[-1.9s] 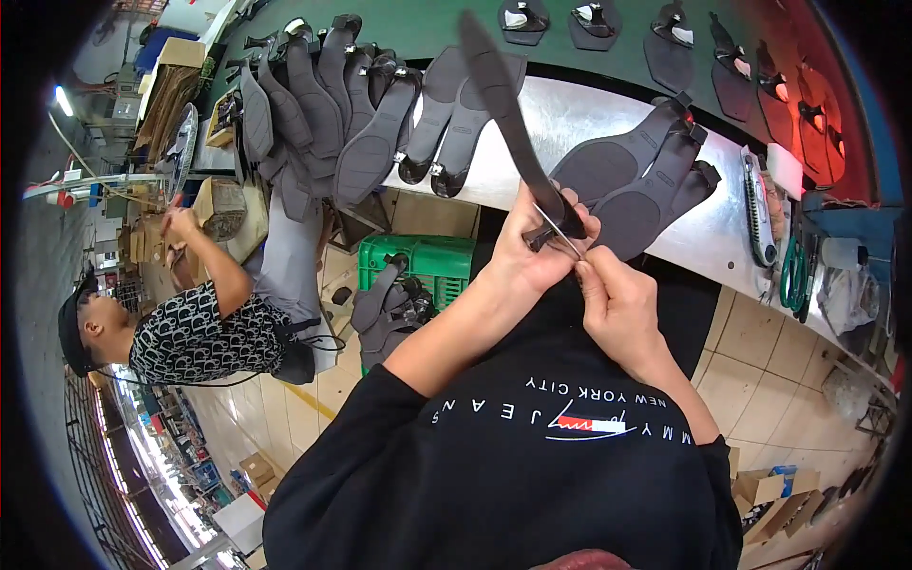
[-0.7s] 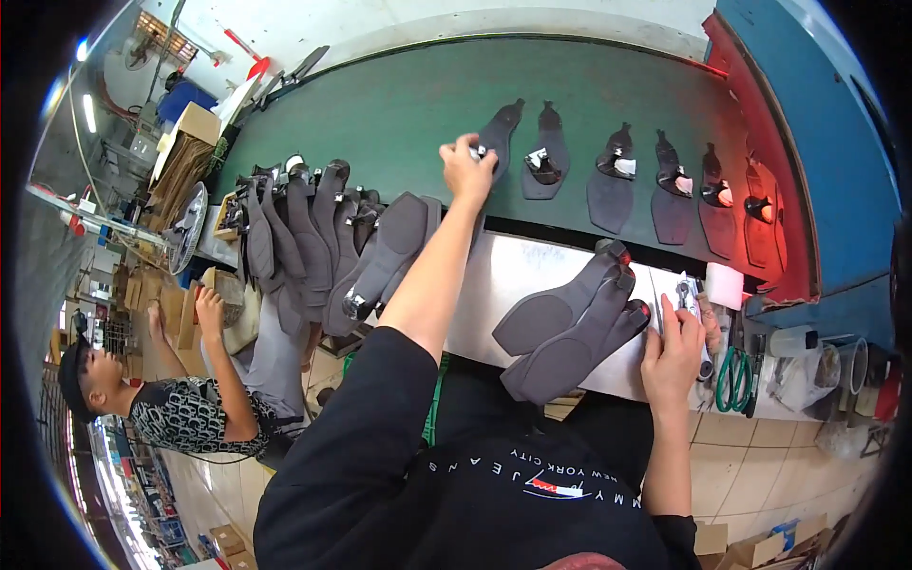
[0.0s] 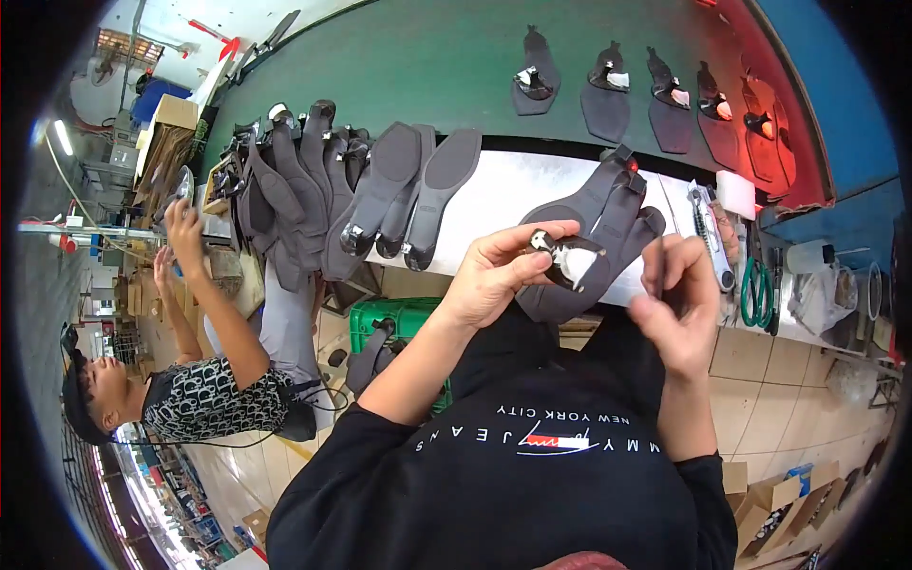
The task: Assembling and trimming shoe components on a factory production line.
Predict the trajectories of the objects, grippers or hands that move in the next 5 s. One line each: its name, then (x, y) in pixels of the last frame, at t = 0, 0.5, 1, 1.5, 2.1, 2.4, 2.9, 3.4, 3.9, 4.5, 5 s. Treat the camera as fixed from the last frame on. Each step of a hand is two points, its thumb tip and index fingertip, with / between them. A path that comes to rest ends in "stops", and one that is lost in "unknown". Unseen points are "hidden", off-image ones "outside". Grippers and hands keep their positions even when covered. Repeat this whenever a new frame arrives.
metal rod tool with wooden handle: (670, 221) (670, 221) (670, 221) (670, 221) (670, 221) (670, 221) (670, 221) (670, 221) (670, 221) (670, 221) (717, 229)
black shoe sole: (627, 339) (604, 308) (600, 318) (606, 331) (599, 332) (599, 329) (603, 333) (599, 324) (600, 334) (589, 345) (551, 195)
glossy black heel: (567, 259) (559, 282) (557, 291) (571, 316) (569, 301) (572, 301) (575, 297) (561, 309) (559, 324) (546, 327) (493, 270)
left hand: (547, 260)/(561, 230) (542, 292)/(554, 252) (544, 304)/(556, 266) (539, 319)/(568, 296) (552, 309)/(573, 274) (556, 310)/(573, 274) (560, 309)/(576, 269) (548, 283)/(568, 267) (559, 310)/(573, 301) (558, 314)/(557, 314) (482, 239)/(501, 235)
right hand: (630, 302)/(665, 282) (597, 335)/(607, 286) (593, 340)/(600, 291) (587, 340)/(592, 295) (580, 345)/(579, 320) (579, 341)/(579, 315) (581, 339)/(589, 320) (590, 326)/(595, 307) (589, 326)/(605, 323) (591, 317)/(593, 314) (698, 252)/(701, 223)

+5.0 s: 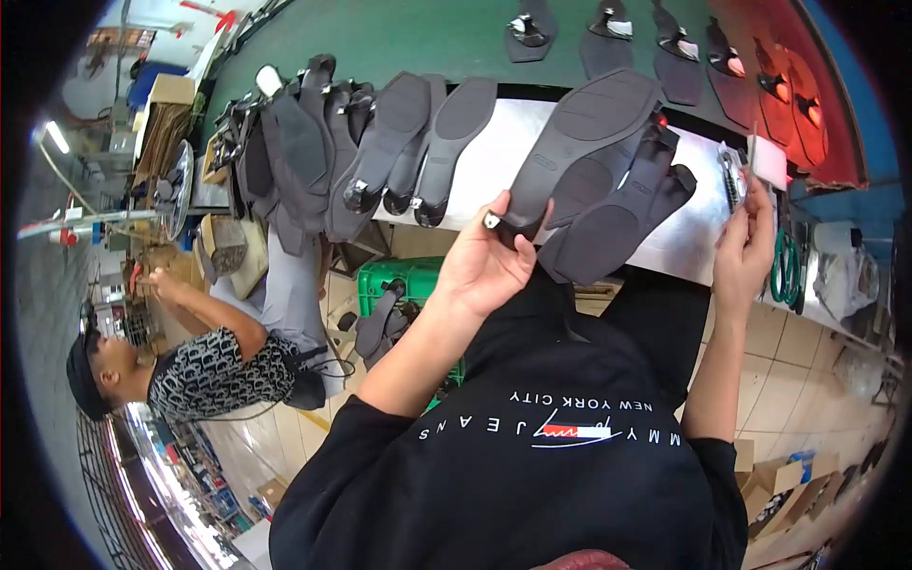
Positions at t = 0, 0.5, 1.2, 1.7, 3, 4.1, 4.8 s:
metal rod tool with wooden handle: (750, 192) (576, 252) (576, 270) (551, 274) (708, 209) hidden (712, 212)
black shoe sole: (573, 142) (630, 168) (627, 213) (637, 247) (394, 129) stops
glossy black heel: (510, 224) (543, 249) (539, 245) (524, 252) (358, 193) stops
black shoe sole: (530, 28) (530, 28) (530, 28) (530, 28) (530, 28) (683, 212) (625, 266)
glossy black heel: (526, 30) (526, 30) (526, 30) (526, 30) (526, 30) (591, 200) (567, 238)
left hand: (497, 190)/(518, 186) (532, 197)/(544, 212) (488, 190)/(543, 217) (444, 196)/(538, 230) (325, 137)/(311, 133) (573, 204)/(578, 168) (541, 216)/(563, 197)
right hand: (729, 215)/(733, 184) (587, 273)/(581, 232) (575, 279)/(570, 238) (570, 290)/(565, 278) (714, 229)/(707, 222) (715, 215)/(701, 175) (613, 301)/(637, 254)

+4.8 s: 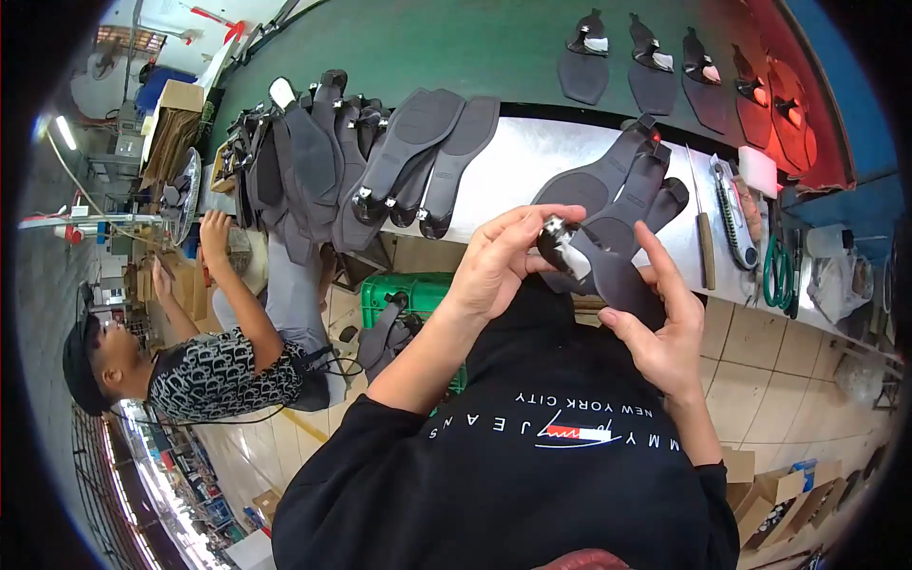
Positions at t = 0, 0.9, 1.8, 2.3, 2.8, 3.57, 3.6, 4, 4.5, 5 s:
metal rod tool with wooden handle: (703, 222) (703, 222) (703, 222) (703, 222) (703, 222) (703, 222) (703, 222) (703, 222) (703, 222) (730, 190)
black shoe sole: (621, 278) (611, 294) (612, 306) (604, 309) (606, 310) (605, 315) (605, 315) (605, 325) (590, 320) (553, 187)
glossy black heel: (564, 248) (567, 264) (577, 281) (571, 274) (576, 272) (558, 295) (557, 296) (551, 308) (536, 301) (499, 253)
left hand: (540, 228)/(561, 210) (555, 269)/(566, 232) (554, 288)/(580, 258) (557, 287)/(576, 250) (562, 277)/(581, 245) (554, 271)/(577, 273) (554, 271)/(577, 275) (558, 293)/(571, 295) (543, 286)/(558, 281) (496, 216)/(508, 213)
right hand: (608, 307)/(631, 262) (608, 317)/(616, 263) (602, 312)/(609, 267) (595, 314)/(590, 294) (586, 322)/(592, 299) (594, 305)/(609, 302) (592, 306)/(607, 304) (586, 314)/(601, 311) (587, 295)/(594, 286) (721, 228)/(724, 200)

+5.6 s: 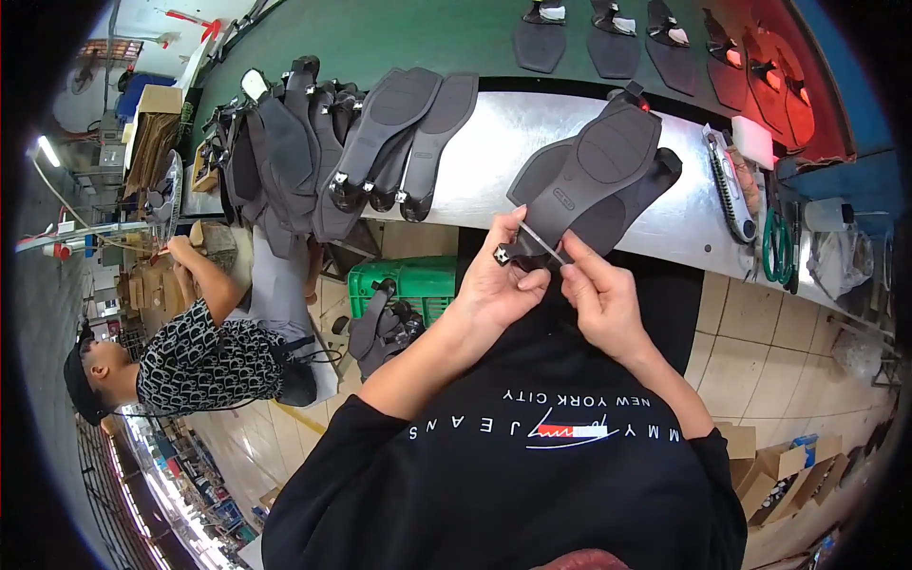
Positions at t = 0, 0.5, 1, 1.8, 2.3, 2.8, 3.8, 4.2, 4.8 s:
metal rod tool with wooden handle: (556, 255) (539, 258) (564, 248) (544, 239) (496, 298) (656, 201) (685, 168) (690, 176) (697, 190)
black shoe sole: (591, 174) (591, 187) (615, 193) (475, 159) (487, 138) (354, 120) stops
glossy black heel: (520, 254) (515, 240) (502, 237) (524, 244) (521, 224) (320, 183) stops
black shoe sole: (540, 34) (540, 34) (540, 34) (540, 34) (540, 34) (540, 34) (519, 17) (688, 224) (609, 253)
glossy black heel: (544, 14) (544, 14) (544, 14) (544, 14) (544, 14) (544, 14) (514, 8) (611, 215) (555, 226)
left hand: (515, 206)/(528, 217) (469, 184)/(525, 211) (426, 184)/(518, 207) (463, 170)/(509, 202) (447, 146)/(497, 193) (311, 109)/(287, 107) (523, 23)/(515, 5) (592, 215)/(606, 184) (540, 230)/(549, 192)
right hand: (567, 272)/(563, 228) (550, 275)/(543, 240) (572, 268)/(565, 260) (563, 255)/(568, 257) (526, 297)/(535, 300) (664, 220)/(660, 224) (694, 181)/(697, 154) (714, 226)/(703, 157) (605, 285)/(618, 222)

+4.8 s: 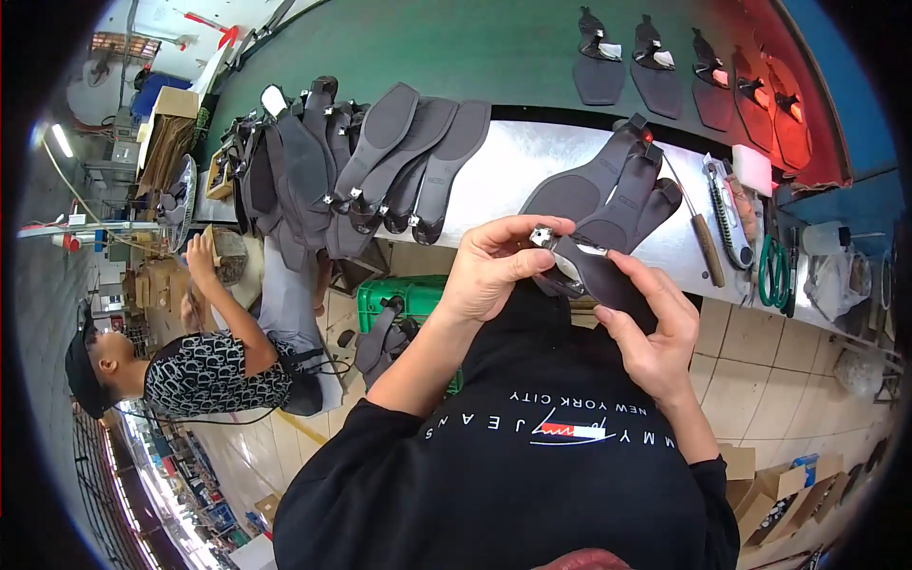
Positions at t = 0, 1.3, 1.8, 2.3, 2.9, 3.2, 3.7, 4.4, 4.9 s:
metal rod tool with wooden handle: (695, 219) (695, 219) (695, 219) (695, 219) (695, 219) (695, 219) (695, 219) (695, 219) (712, 209)
black shoe sole: (610, 282) (614, 303) (613, 294) (613, 297) (608, 302) (600, 297) (606, 317) (596, 322) (576, 187)
glossy black heel: (560, 256) (576, 282) (581, 273) (580, 271) (575, 270) (564, 280) (567, 305) (553, 306) (507, 252)
left hand: (546, 258)/(556, 223) (549, 286)/(573, 253) (550, 284)/(583, 250) (556, 282)/(580, 246) (552, 277)/(574, 248) (552, 267)/(573, 243) (558, 277)/(580, 285) (558, 293)/(564, 285) (494, 224)/(508, 214)
right hand: (605, 311)/(619, 254) (603, 316)/(609, 268) (602, 304)/(610, 264) (595, 315)/(593, 293) (584, 319)/(587, 300) (584, 324)/(587, 306) (588, 307)/(605, 308) (591, 301)/(598, 296) (706, 224)/(713, 203)

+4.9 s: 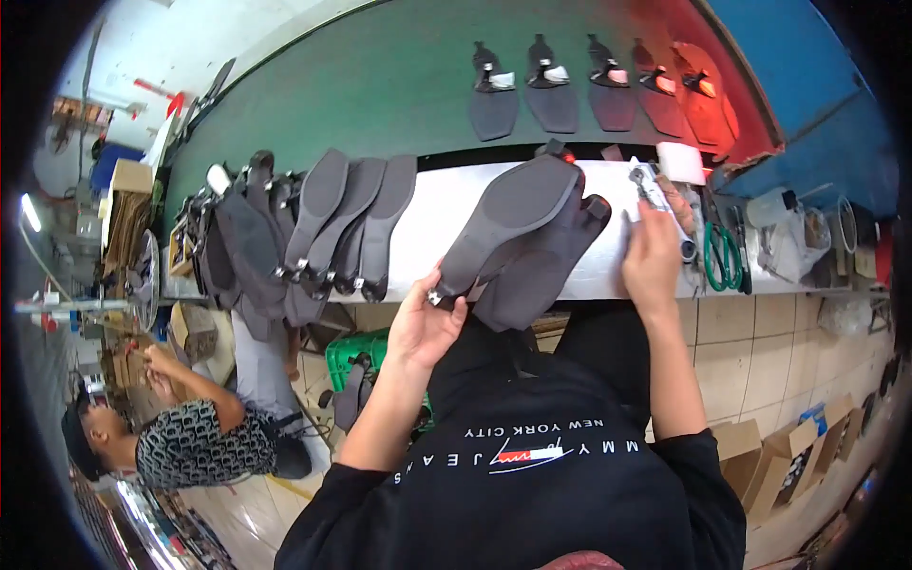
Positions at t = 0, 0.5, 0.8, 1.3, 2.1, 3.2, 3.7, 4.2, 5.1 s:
metal rod tool with wooden handle: (641, 211) (512, 299) (529, 292) (518, 301) (498, 300) (536, 294) (533, 290) (626, 256) (620, 212)
black shoe sole: (502, 221) (554, 201) (563, 225) (565, 257) (403, 201) (433, 211) (432, 199) (354, 206) (354, 206)
glossy black heel: (445, 296) (487, 299) (486, 302) (465, 296) (487, 297) (518, 279) (517, 296) (334, 271) (334, 271)
glossy black heel: (494, 80) (494, 80) (494, 80) (494, 80) (494, 80) (494, 80) (494, 80) (494, 80) (475, 85)
left hand: (431, 271)/(445, 259) (470, 257)/(485, 260) (450, 254)/(488, 267) (373, 277)/(475, 275) (422, 242)/(451, 274) (485, 264)/(481, 226) (493, 283)/(476, 234) (267, 228)/(248, 215) (481, 98)/(466, 89)
right hand: (639, 227)/(641, 204) (528, 317)/(519, 275) (534, 317)/(520, 284) (532, 324)/(520, 317) (517, 321)/(519, 319) (542, 300)/(525, 261) (536, 299)/(515, 280) (630, 247)/(607, 223) (626, 235)/(622, 200)

